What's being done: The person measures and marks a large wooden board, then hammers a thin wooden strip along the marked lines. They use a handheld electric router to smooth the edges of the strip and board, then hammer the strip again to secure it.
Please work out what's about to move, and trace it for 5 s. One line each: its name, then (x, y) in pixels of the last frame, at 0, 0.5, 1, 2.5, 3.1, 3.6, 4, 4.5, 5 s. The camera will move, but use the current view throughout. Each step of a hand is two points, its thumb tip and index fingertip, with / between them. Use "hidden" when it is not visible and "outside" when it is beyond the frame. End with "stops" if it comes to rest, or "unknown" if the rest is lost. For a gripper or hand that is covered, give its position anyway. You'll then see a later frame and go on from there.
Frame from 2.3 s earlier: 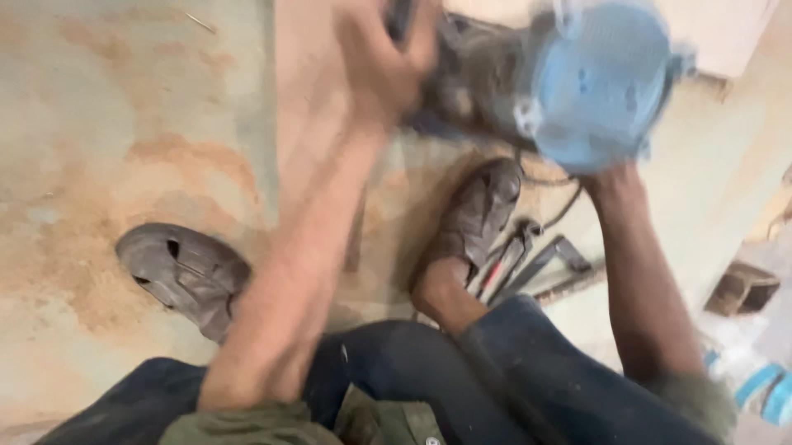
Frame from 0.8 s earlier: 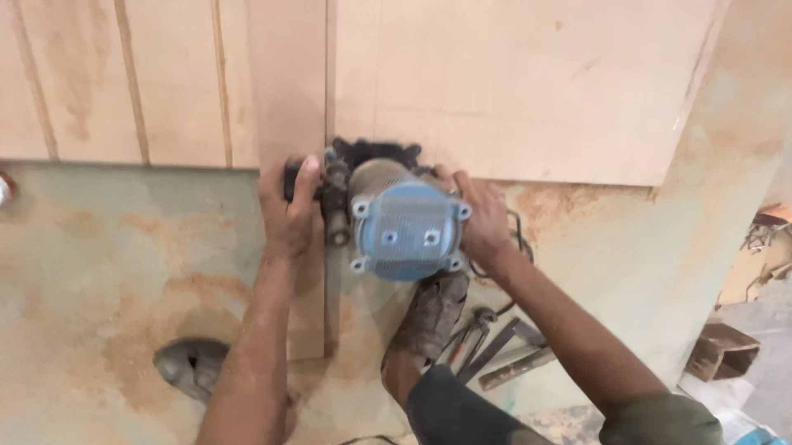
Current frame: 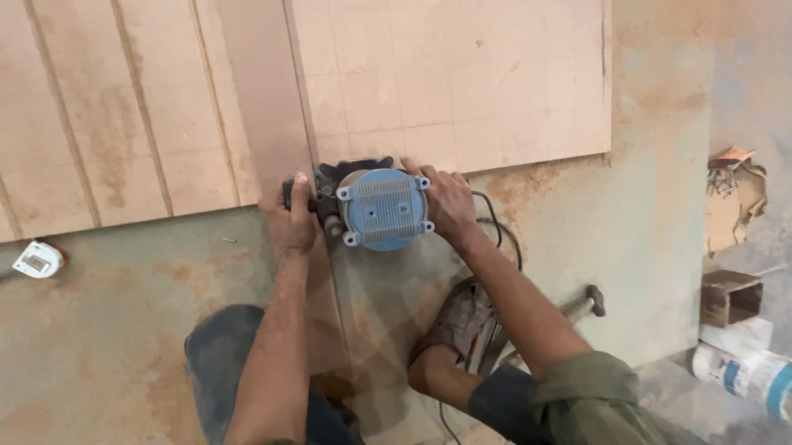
blue-topped electric router: (375, 204) (377, 197) (376, 176) (358, 60) (355, 19) outside outside outside outside
left hand: (301, 176)/(307, 196) (298, 164)/(302, 186) (297, 144)/(303, 159) (267, 12)/(274, 45) outside outside outside outside outside
right hand: (413, 194)/(408, 160) (411, 181)/(410, 153) (409, 159)/(406, 132) (398, 54)/(397, 33) (389, 16)/outside outside outside outside outside

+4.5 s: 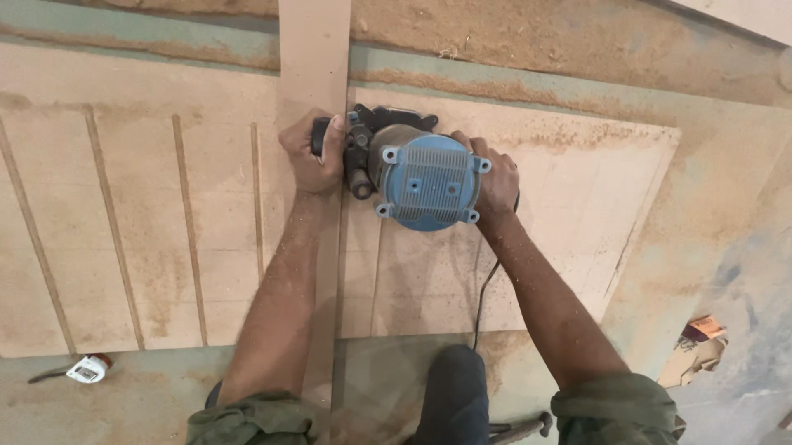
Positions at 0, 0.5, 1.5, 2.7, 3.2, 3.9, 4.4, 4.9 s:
blue-topped electric router: (416, 171) (419, 148) (389, 361) (387, 337) (394, 307) (403, 249) (408, 206) (409, 176)
left hand: (336, 116)/(336, 134) (337, 94)/(335, 115) (333, 347)/(331, 339) (324, 309)/(321, 325) (327, 271)/(326, 284) (331, 204)/(329, 221) (331, 150)/(325, 177) (332, 113)/(327, 140)
right hand: (446, 160)/(456, 139) (448, 153)/(462, 128) (423, 353)/(422, 333) (423, 321)/(428, 300) (427, 292)/(430, 273) (437, 234)/(446, 210) (441, 192)/(452, 167) (446, 169)/(454, 145)

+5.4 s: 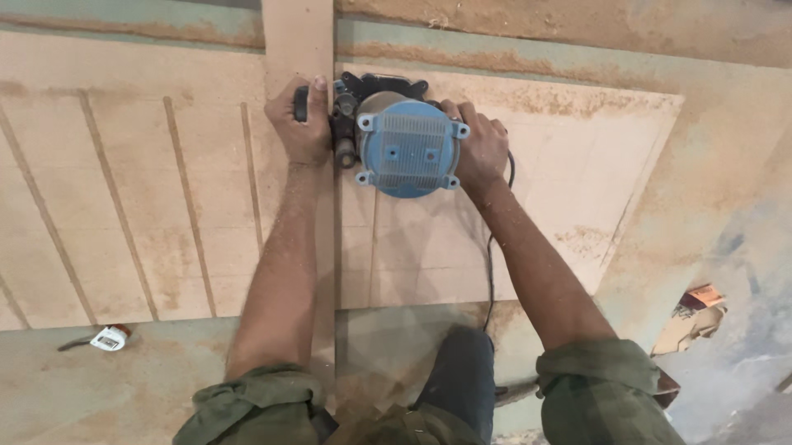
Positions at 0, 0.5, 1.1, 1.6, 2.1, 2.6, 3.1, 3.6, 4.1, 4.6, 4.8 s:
blue-topped electric router: (401, 138) (404, 134) (381, 338) (383, 314) (390, 247) (396, 175) (397, 136) (398, 133) (391, 127) (590, 334) (590, 343)
left hand: (317, 74)/(315, 104) (333, 83)/(327, 103) (329, 332)/(329, 324) (326, 295)/(327, 296) (325, 216)/(326, 227) (320, 132)/(321, 152) (320, 79)/(316, 110) (321, 71)/(319, 99) (332, 62)/(328, 92) (611, 354)/(617, 312) (459, 330)/(459, 305)
right hand: (438, 126)/(446, 105) (450, 151)/(451, 130) (420, 333)/(417, 307) (414, 302)/(419, 278) (422, 234)/(429, 217) (437, 162)/(442, 144) (438, 130)/(443, 106) (437, 125)/(442, 102) (445, 135)/(444, 112) (522, 331)/(541, 318) (537, 343)/(538, 341)

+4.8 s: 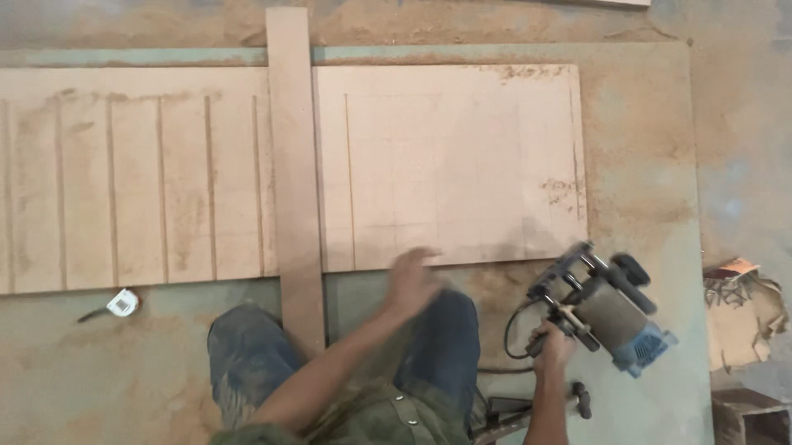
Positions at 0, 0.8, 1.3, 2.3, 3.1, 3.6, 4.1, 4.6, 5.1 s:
blue-topped electric router: (604, 311) (607, 342) stops
flat wooden guide strip: (298, 213) (300, 211) (305, 210) (311, 218) (304, 221) (312, 202) (332, 187) (332, 196) (339, 185)
ball-peen hammer: (532, 409) (532, 409) (532, 409) (532, 409) (539, 421) outside (424, 242) (396, 154) (430, 181)
left hand: (441, 280)/(436, 252) (311, 320)/(264, 308) (330, 344)/(294, 339) (312, 340)/(295, 332) (279, 315)/(223, 298) (302, 261)/(260, 231) (365, 142)/(320, 111) (368, 146)/(325, 122) (377, 123)/(337, 90)
right hand: (543, 317)/(544, 317) (526, 359)/(532, 349) (479, 427)/(482, 411) (452, 412)/(456, 392) (518, 399)/(512, 400) outside (428, 259)/(436, 229) (396, 161)/(397, 134) (417, 181)/(419, 189)

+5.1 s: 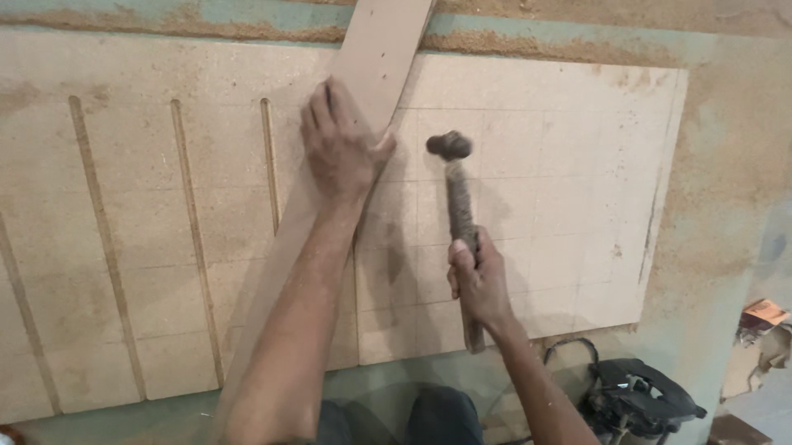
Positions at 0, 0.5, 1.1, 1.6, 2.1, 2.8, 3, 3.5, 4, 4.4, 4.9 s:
flat wooden guide strip: (324, 210) (323, 207) (324, 199) (324, 202) (321, 203) (320, 203) (320, 194) (290, 277) (294, 257) (468, 271) (631, 283)
ball-peen hammer: (462, 222) (469, 116) (450, 86) (442, 99) (469, 88) (461, 88) (481, 118) (519, 421) outside outside outside
left hand: (391, 133)/(330, 77) (401, 106)/(339, 41) (402, 96)/(343, 32) (401, 96)/(342, 30) (402, 92)/(343, 30) (406, 93)/(344, 28) (406, 89)/(344, 26) (303, 299)/(208, 268) (305, 324)/(226, 305) (409, 341)/(380, 297) (582, 307)/(586, 262)
right hand: (455, 242)/(453, 246) (456, 145)/(490, 98) (442, 115)/(471, 60) (442, 128)/(471, 77) (449, 114)/(486, 61) (441, 110)/(479, 55) (464, 127)/(505, 84) (503, 424)/(525, 400) outside outside outside/(530, 437)

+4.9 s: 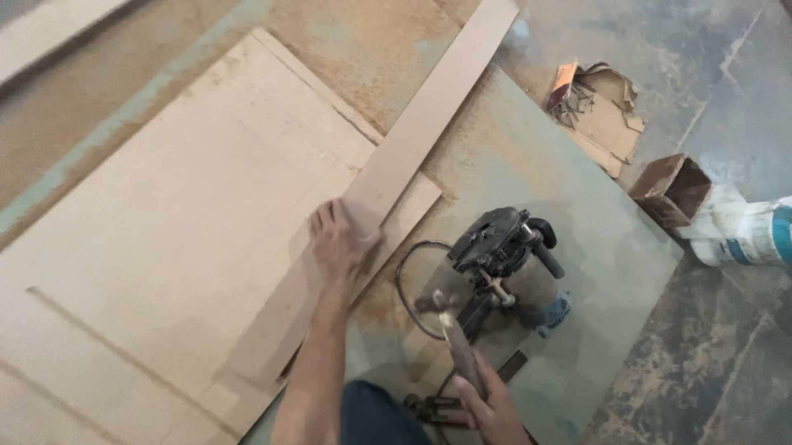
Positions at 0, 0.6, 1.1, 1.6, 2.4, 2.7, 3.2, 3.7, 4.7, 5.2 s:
flat wooden guide strip: (386, 179) (409, 158) (410, 157) (414, 153) (405, 165) (407, 163) (411, 166) (413, 166) (414, 150) (451, 175)
ball-peen hammer: (464, 361) (439, 222) (404, 212) (404, 214) (446, 219) (444, 215) (422, 229) (426, 227) (468, 384) (529, 382)
left hand: (378, 229)/(338, 200) (410, 197)/(370, 162) (389, 194)/(373, 167) (384, 192)/(371, 161) (411, 202)/(382, 161) (412, 207)/(397, 168) (410, 215)/(397, 176) (408, 218)/(396, 180) (384, 238)/(345, 189) (407, 274)/(413, 275)
right hand: (459, 378)/(468, 349) (426, 230)/(453, 203) (403, 233)/(411, 195) (394, 228)/(413, 197) (429, 224)/(457, 196) (427, 226)/(455, 197) (417, 240)/(439, 216) (416, 246)/(437, 227) (466, 391)/(490, 363) (511, 394)/(530, 362)

